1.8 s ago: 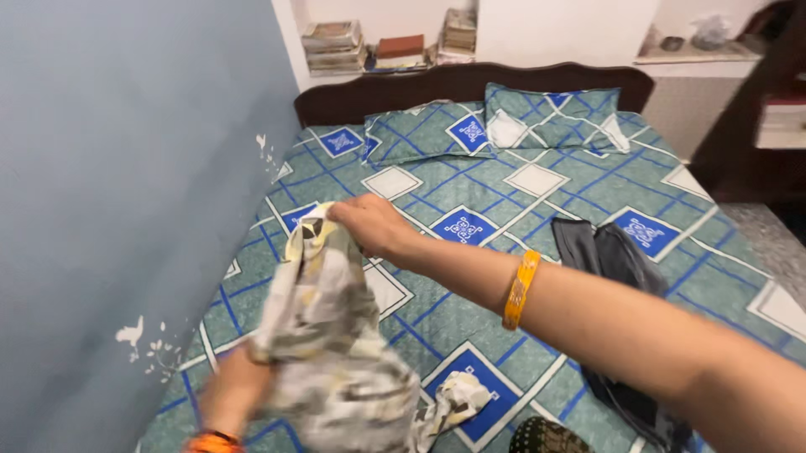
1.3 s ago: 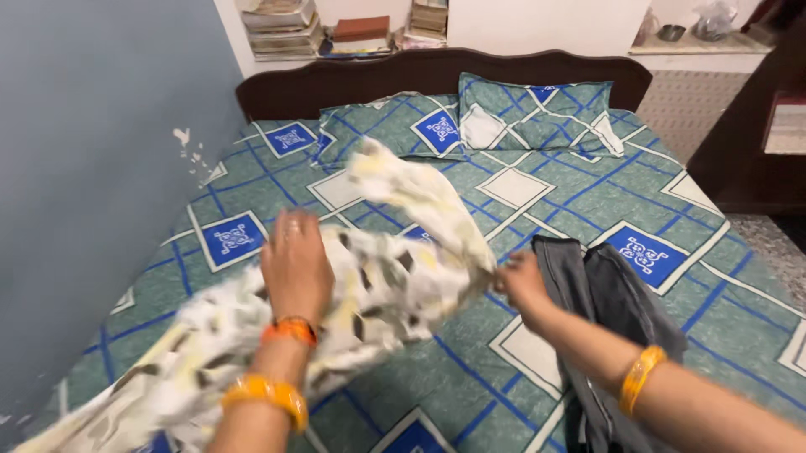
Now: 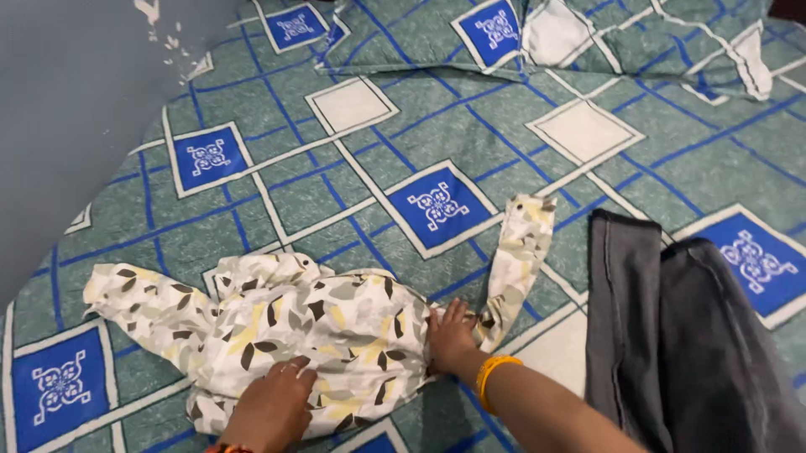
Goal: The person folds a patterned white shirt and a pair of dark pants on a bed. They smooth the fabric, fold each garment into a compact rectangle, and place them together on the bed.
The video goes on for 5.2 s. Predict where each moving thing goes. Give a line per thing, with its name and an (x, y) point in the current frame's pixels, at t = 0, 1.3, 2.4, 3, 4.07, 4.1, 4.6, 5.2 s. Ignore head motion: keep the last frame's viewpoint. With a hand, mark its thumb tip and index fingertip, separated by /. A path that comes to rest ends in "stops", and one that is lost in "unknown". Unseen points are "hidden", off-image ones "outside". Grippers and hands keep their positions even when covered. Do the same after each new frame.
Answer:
white leaf-patterned shirt: (321, 342) (389, 368) (367, 439) (390, 438) (374, 407) (371, 409) (340, 375) (311, 396)
left hand: (302, 411)/(313, 377) (420, 342)/(393, 298) (394, 353)/(437, 371) (367, 348)/(348, 289) (261, 278)/(253, 268) (246, 272)/(238, 263) (260, 314)/(207, 202) (10, 270)/(44, 231)
right hand: (432, 369)/(438, 310) (449, 280)/(450, 269) outside/(446, 331) (475, 307)/(479, 318) (569, 415)/(592, 337) (569, 438)/(580, 349) (543, 426)/(554, 378) (715, 349)/(718, 312)

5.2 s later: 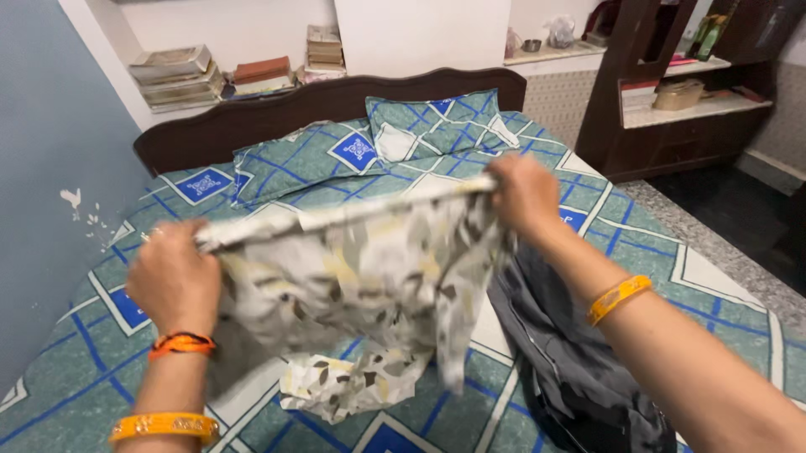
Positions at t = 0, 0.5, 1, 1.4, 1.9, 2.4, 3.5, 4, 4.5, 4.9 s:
white leaf-patterned shirt: (353, 274) (368, 259) (363, 191) (267, 130) (345, 335) (370, 305) (355, 299) (362, 306) (353, 327) (360, 322)
left hand: (191, 248)/(205, 226) (191, 259)/(198, 238) (209, 141)/(231, 130) (166, 202)/(156, 152) (280, 422)/(276, 388) (381, 319)/(376, 308) (405, 318)/(393, 298) (365, 373)/(336, 356) (258, 431)/(253, 433) (280, 442)/(254, 432)
right hand: (495, 190)/(489, 177) (508, 206)/(501, 198) (484, 70)/(475, 63) (478, 123)/(484, 95) (500, 374)/(488, 354) (441, 287)/(443, 278) (408, 295)/(407, 272) (418, 364)/(411, 342) (421, 356)/(411, 350) (438, 366)/(426, 357)

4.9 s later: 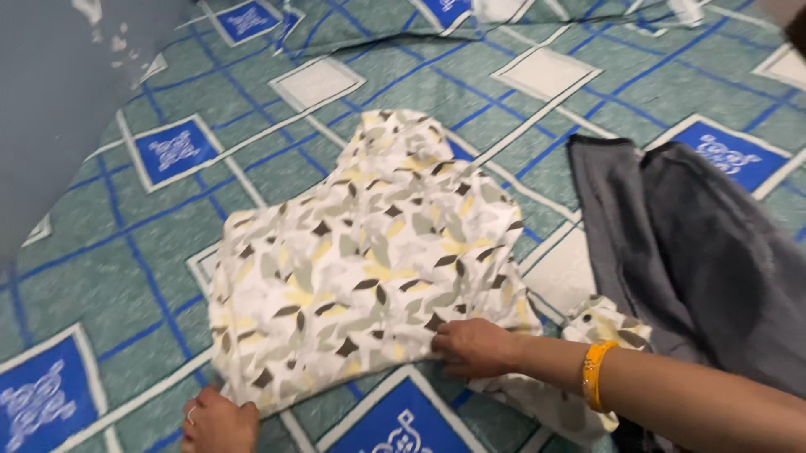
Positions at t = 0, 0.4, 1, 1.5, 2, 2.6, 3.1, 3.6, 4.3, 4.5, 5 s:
white leaf-patterned shirt: (365, 277) (344, 269) (357, 263) (349, 271) (342, 263) (365, 232) (358, 235) (367, 237) (366, 241) (364, 237) (367, 244)
left hand: (248, 398)/(220, 381) (421, 313)/(418, 284) (487, 343)/(481, 307) (417, 277)/(442, 295) (426, 274)/(419, 276) (330, 305)/(330, 285) (228, 283)/(214, 274) (230, 294)/(226, 297) (196, 312)/(196, 291) (185, 302)/(191, 290) (216, 350)/(200, 330)
right hand: (454, 360)/(441, 344) (487, 271)/(505, 267) (557, 385)/(545, 360) (513, 175)/(506, 176) (476, 274)/(470, 259) (424, 287)/(400, 267) (433, 221)/(433, 194) (365, 321)/(348, 280) (376, 283)/(363, 275) (379, 293)/(361, 283) (370, 319)/(363, 302)

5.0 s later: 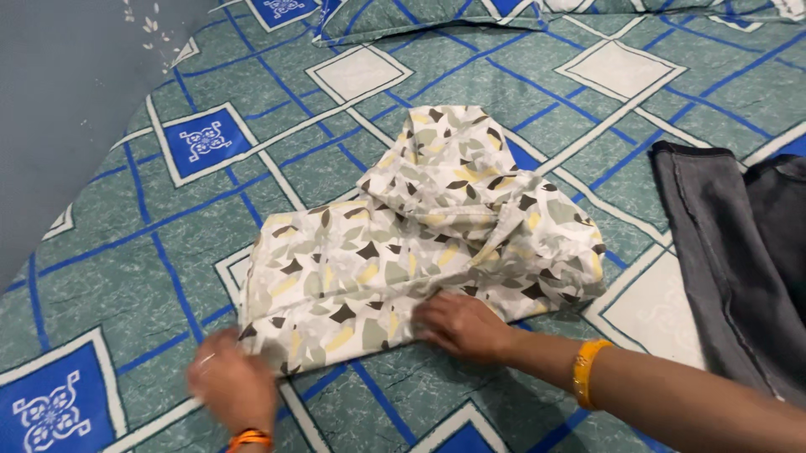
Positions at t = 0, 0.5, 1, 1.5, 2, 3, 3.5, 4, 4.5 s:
white leaf-patterned shirt: (422, 252) (416, 254) (413, 258) (406, 254) (402, 243) (429, 245) (439, 244) (456, 241) (432, 228)
left hand: (251, 359)/(235, 335) (351, 306)/(341, 299) (274, 311)/(264, 293) (409, 331)/(400, 306) (469, 326)/(474, 282) (428, 124)/(438, 119) (455, 154)/(465, 145) (492, 170)/(499, 152) (434, 220)/(436, 225)
right hand: (423, 338)/(414, 318) (391, 329)/(377, 321) (391, 338)/(366, 327) (583, 286)/(582, 273) (529, 260)/(540, 256) (487, 265)/(489, 225) (496, 201)/(551, 122) (513, 143)/(499, 148) (556, 112)/(568, 101)

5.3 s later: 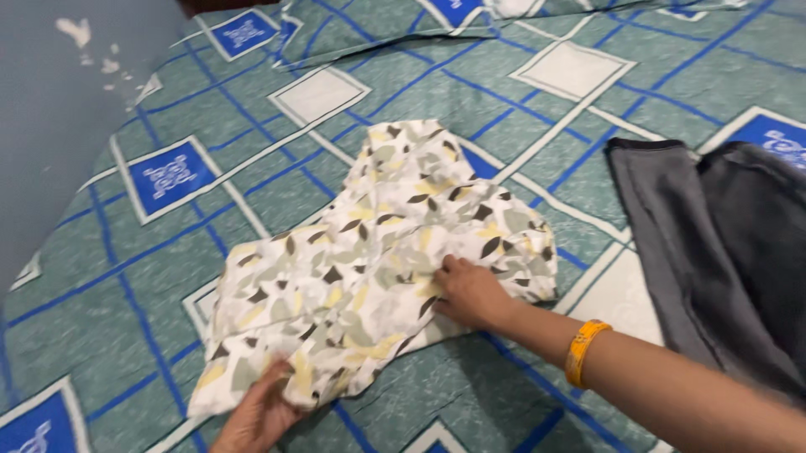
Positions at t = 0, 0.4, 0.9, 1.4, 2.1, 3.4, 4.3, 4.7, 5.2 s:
white leaf-patterned shirt: (378, 271) (383, 270) (375, 284) (371, 269) (408, 320) (435, 323) (447, 325) (434, 320) (425, 285)
left hand: (286, 357)/(306, 350) (266, 355)/(266, 349) (261, 369)/(239, 363) (308, 369)/(265, 326) (299, 415)/(316, 381) (260, 317)/(246, 314) (229, 377)/(224, 379) (318, 346)/(318, 327) (413, 299)/(400, 260)
right hand: (437, 311)/(443, 283) (435, 323)/(426, 279) (443, 321)/(423, 287) (489, 324)/(479, 288) (576, 363)/(544, 343) (402, 263)/(400, 252) (343, 341)/(326, 322) (360, 348)/(347, 331) (448, 304)/(433, 288)

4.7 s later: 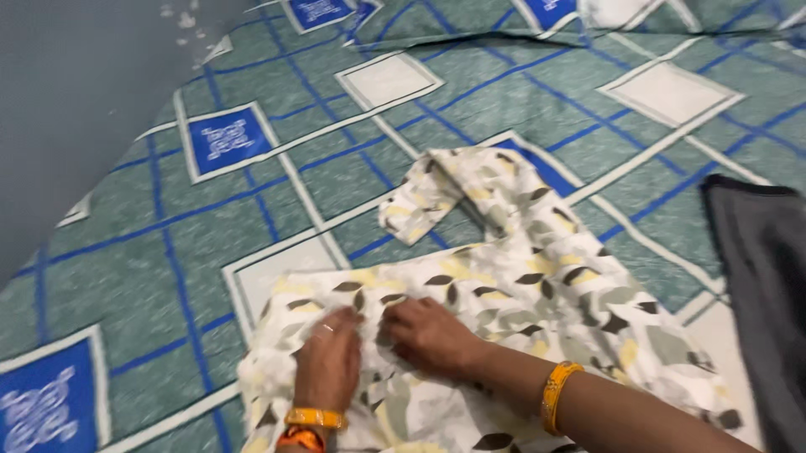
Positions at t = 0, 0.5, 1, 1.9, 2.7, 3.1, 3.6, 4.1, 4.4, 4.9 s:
white leaf-patterned shirt: (485, 340) (477, 299) (506, 309) (487, 321) (490, 373) (487, 378) (487, 393) (484, 411) (482, 386) (477, 395)
left hand: (354, 343)/(356, 323) (459, 311)/(452, 266) (546, 338)/(532, 281) (482, 257)/(468, 238) (347, 346)/(350, 340) (309, 335)/(318, 313) (286, 387)/(296, 367) (278, 362)/(274, 334) (296, 353)/(283, 343) (275, 348)/(258, 330)
right hand: (399, 355)/(388, 333) (503, 325)/(489, 305) (596, 289)/(610, 288) (560, 256)/(559, 239) (451, 361)/(443, 327) (482, 346)/(474, 326) (507, 379)/(494, 359) (425, 371)/(408, 342) (402, 375)/(401, 329) (399, 380)/(409, 330)

